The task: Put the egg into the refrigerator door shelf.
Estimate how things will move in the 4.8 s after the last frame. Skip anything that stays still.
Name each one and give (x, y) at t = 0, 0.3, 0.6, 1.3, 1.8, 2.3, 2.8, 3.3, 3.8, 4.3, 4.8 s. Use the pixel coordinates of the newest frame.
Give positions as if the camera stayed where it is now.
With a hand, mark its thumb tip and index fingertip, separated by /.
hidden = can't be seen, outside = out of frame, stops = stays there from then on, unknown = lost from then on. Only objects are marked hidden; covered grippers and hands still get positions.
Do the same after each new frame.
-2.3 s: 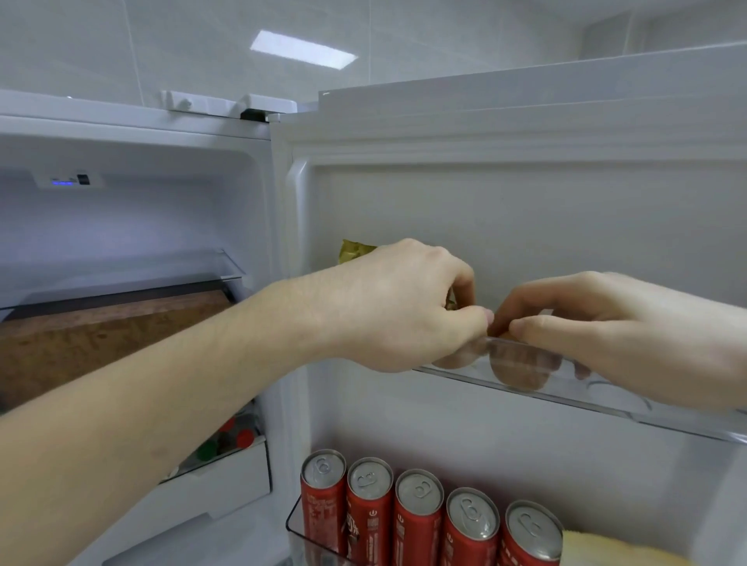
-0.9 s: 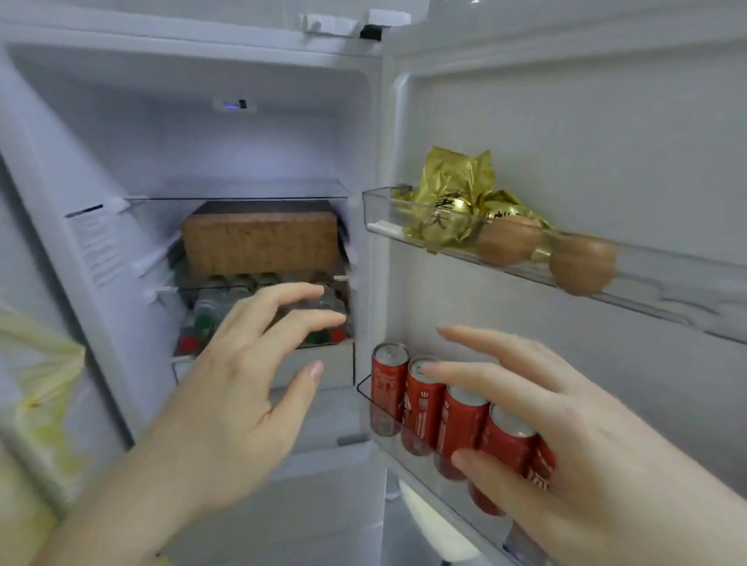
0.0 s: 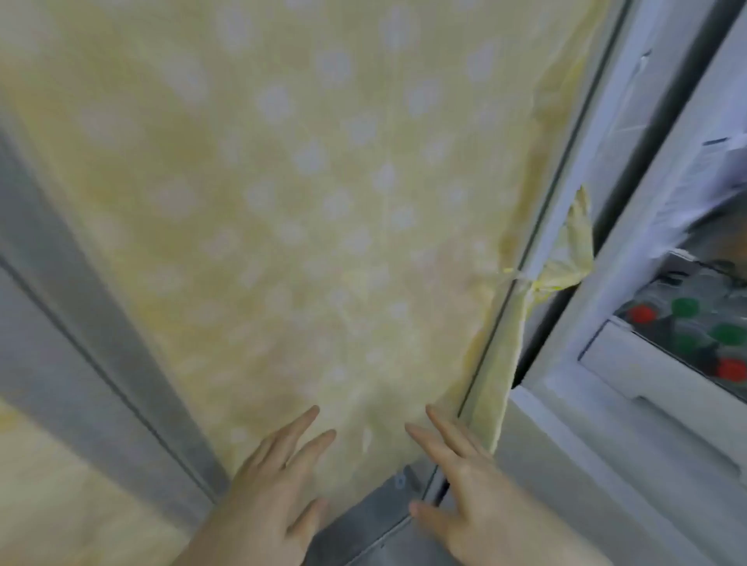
left hand: (330, 498)/(344, 428) outside/(228, 508) outside unknown
right hand: (405, 498)/(399, 415) (328, 547)/(293, 468) outside unknown

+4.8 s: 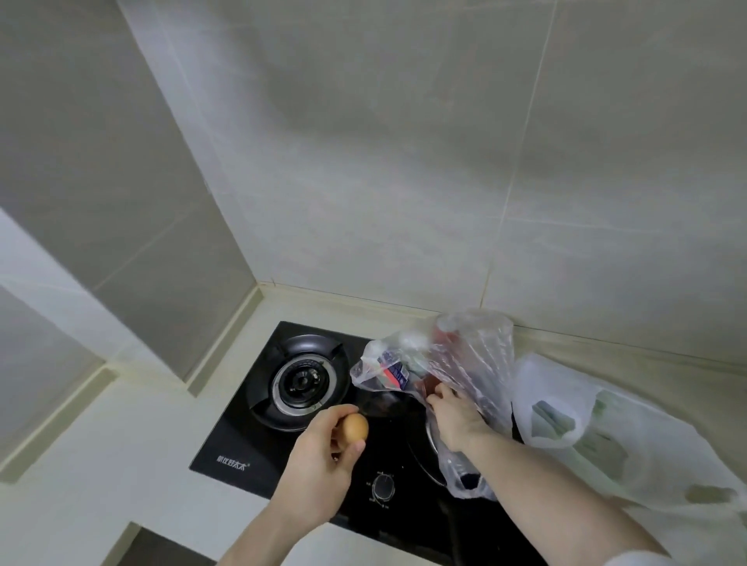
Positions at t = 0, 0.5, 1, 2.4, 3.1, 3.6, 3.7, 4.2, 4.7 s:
brown egg: (354, 428) (357, 447) (351, 453) hidden hidden hidden hidden hidden hidden
brown egg: (451, 410) (458, 421) (467, 434) hidden hidden hidden hidden hidden hidden
left hand: (358, 443)/(358, 410) (360, 466)/(366, 430) (356, 474)/(358, 437) unknown
right hand: (449, 428)/(434, 408) (442, 404)/(427, 394) (463, 440)/(451, 423) unknown

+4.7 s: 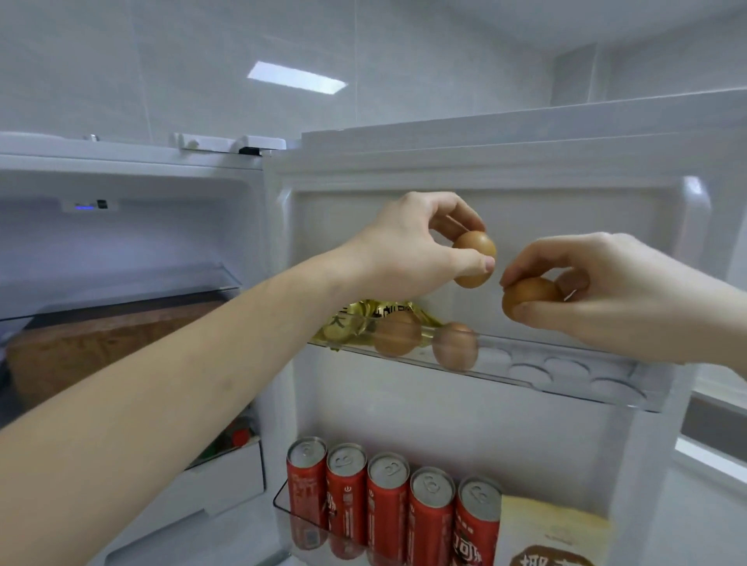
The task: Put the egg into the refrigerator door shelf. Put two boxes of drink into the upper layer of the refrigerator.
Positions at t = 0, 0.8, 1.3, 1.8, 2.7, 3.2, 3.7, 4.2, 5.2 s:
brown egg: (473, 258) (492, 333) (494, 337) (494, 337) (494, 337) (494, 337) hidden hidden hidden
brown egg: (532, 300) (543, 332) (540, 343) (536, 357) (534, 359) (534, 359) hidden hidden hidden
left hand: (492, 259)/(484, 233) (510, 339)/(495, 322) (479, 288)/(484, 284) (470, 296)/(482, 292) (403, 295)/(429, 288) (92, 557)/(121, 506) unknown
right hand: (513, 309)/(500, 290) (523, 327)/(502, 312) (514, 332)/(506, 319) (505, 339)/(518, 336) (518, 284)/(504, 296) outside/(156, 503) outside unknown

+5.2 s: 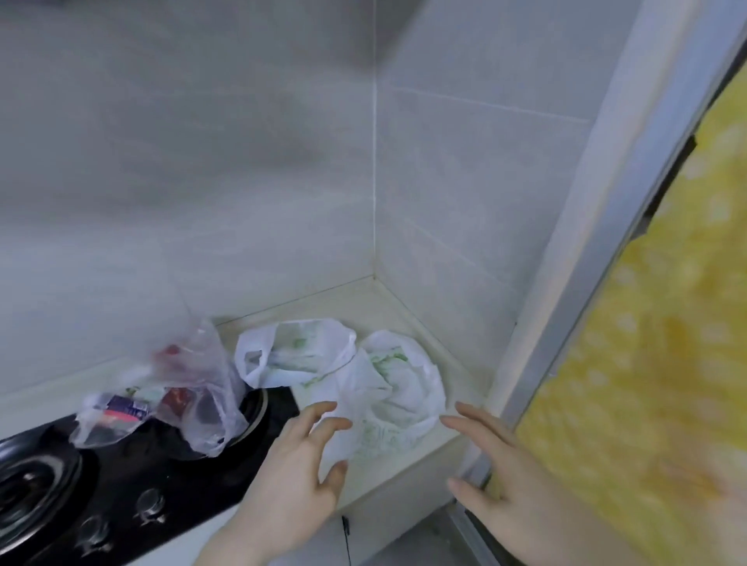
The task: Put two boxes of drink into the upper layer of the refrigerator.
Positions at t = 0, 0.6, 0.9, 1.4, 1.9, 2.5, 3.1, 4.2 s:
pink and blue drink carton with white cap: (123, 411) (123, 411) (123, 411) (123, 411) (114, 413) (121, 411) (121, 415) (87, 402)
clear plastic bag: (187, 391) (187, 391) (187, 391) (187, 391) (186, 381) (187, 375) (190, 377) (206, 373)
left hand: (345, 465)/(355, 425) (258, 458)/(254, 430) (205, 462)/(206, 435) (123, 429)/(125, 410) (86, 425)/(97, 403) (86, 424)/(96, 383) (78, 430)/(85, 404) (72, 404)/(74, 389)
right hand: (444, 478)/(436, 423) (348, 411)/(331, 383) (292, 405)/(273, 382) (186, 427)/(183, 402) (183, 404)/(190, 370) (179, 386)/(180, 350) (179, 387)/(171, 359) (144, 395)/(135, 369)

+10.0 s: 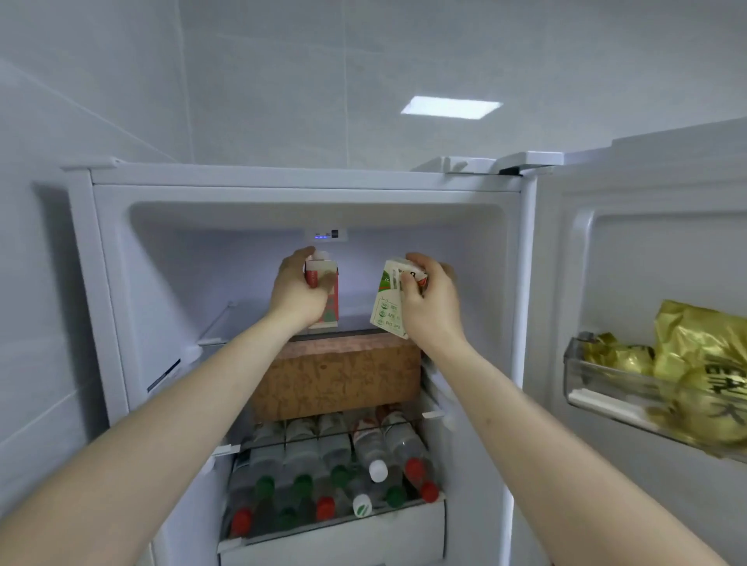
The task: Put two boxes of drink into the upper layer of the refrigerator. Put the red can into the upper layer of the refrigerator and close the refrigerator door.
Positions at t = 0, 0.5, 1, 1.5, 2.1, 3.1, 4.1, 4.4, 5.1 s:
pink and blue drink carton with white cap: (322, 292) (282, 289) (285, 289) (278, 286) (268, 285) (257, 283) (246, 307) hidden hidden
green and white drink carton: (397, 298) (360, 295) (344, 291) (316, 289) (306, 290) (306, 290) (298, 308) hidden hidden
left hand: (329, 272)/(315, 249) (281, 269)/(275, 250) (280, 294)/(268, 261) (273, 292)/(257, 262) (266, 300)/(249, 270) (271, 285)/(232, 270) outside unknown
right hand: (413, 270)/(409, 254) (366, 268)/(361, 255) (350, 280)/(361, 263) (326, 288)/(328, 271) (318, 294)/(325, 278) (323, 293)/(328, 280) outside outside unknown

